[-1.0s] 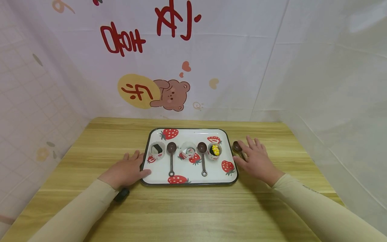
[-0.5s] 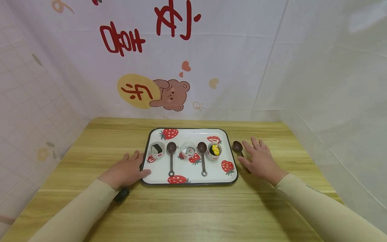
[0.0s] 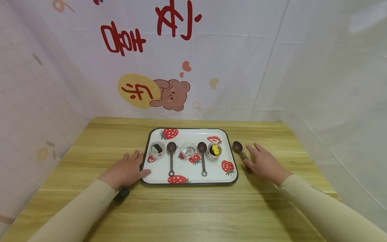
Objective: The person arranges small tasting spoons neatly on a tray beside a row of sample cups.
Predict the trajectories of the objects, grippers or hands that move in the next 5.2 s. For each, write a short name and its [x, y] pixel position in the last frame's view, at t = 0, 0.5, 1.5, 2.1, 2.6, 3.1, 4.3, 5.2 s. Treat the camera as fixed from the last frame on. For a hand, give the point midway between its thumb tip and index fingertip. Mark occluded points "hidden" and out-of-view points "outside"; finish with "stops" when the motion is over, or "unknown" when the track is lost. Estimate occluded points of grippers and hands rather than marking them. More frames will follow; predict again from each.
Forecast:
brown plastic spoon: [241, 154] [241, 154] [240, 153] [241, 153] [239, 154] [240, 153] [235, 147] [232, 147]
right hand: [246, 154] [247, 161] [247, 166] [247, 166] [246, 166] [245, 166] [240, 162] [234, 163]

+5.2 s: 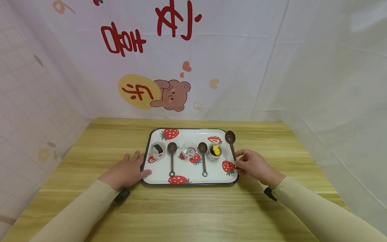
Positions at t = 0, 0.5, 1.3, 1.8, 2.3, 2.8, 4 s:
brown plastic spoon: [232, 147] [230, 149] [229, 152] [228, 153] [225, 154] stops
right hand: [235, 163] [233, 165] [232, 168] [231, 169] stops

